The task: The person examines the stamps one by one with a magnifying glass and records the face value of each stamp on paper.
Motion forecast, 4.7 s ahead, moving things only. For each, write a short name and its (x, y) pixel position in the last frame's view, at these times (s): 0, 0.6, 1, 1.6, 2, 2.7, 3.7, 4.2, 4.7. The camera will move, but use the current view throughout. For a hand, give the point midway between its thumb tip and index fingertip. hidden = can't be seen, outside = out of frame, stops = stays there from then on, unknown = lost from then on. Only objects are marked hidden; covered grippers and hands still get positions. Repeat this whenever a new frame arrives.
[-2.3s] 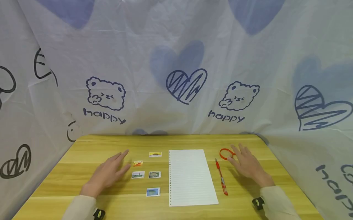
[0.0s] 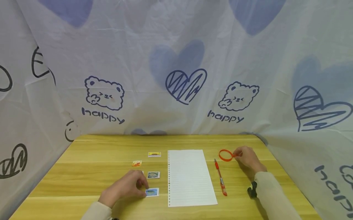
orange-red magnifying glass: (232, 156) (233, 157) (233, 157) (229, 154) (222, 152) (209, 155) (194, 159) (190, 162) (186, 165)
right hand: (230, 154) (231, 156) (232, 157) (228, 154) (221, 152) (209, 153) (196, 158) (192, 160) (187, 162)

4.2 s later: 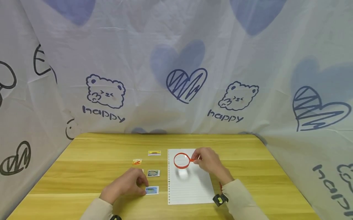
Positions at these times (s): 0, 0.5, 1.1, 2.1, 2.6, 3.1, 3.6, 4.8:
orange-red magnifying glass: (190, 160) (186, 163) (180, 168) (172, 176) (170, 179) (168, 182) (167, 183) (167, 185)
right hand: (191, 158) (187, 161) (182, 166) (175, 172) (173, 176) (171, 178) (170, 179) (170, 180)

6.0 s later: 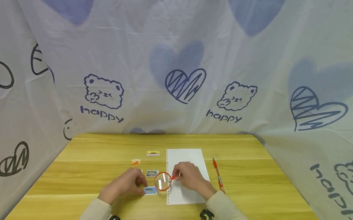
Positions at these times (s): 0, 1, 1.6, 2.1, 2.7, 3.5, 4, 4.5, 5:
orange-red magnifying glass: (171, 178) (186, 169) (197, 164) (205, 162) (215, 157) (229, 155) (235, 157) (239, 158) (240, 159)
right hand: (174, 175) (188, 166) (199, 162) (206, 159) (215, 155) (229, 154) (234, 155) (238, 157) (239, 158)

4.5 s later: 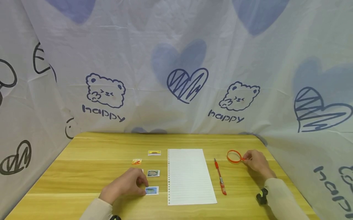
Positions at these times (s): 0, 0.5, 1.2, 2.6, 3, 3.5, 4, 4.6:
left hand: (147, 187) (147, 186) (147, 187) (147, 187) (154, 175) (166, 165) (170, 166) (170, 167)
right hand: (239, 158) (241, 159) (241, 159) (241, 158) (237, 153) (222, 156) (216, 161) (214, 165)

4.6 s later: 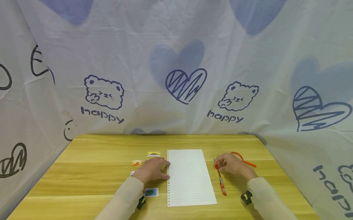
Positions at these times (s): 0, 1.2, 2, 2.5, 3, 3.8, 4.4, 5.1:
red pen: (220, 177) (220, 178) (214, 167) (212, 151) (206, 147) (197, 151) (192, 151) (190, 151)
right hand: (213, 165) (215, 166) (211, 160) (205, 156) (197, 153) (185, 156) (180, 157) (178, 157)

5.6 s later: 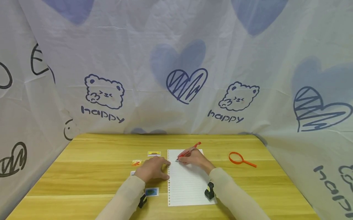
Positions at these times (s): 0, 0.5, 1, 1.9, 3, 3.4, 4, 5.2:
red pen: (189, 151) (188, 152) (190, 151) (190, 151) (197, 150) (202, 152) (210, 160) (220, 166)
right hand: (178, 156) (178, 156) (179, 156) (180, 156) (187, 154) (192, 153) (203, 153) (215, 156)

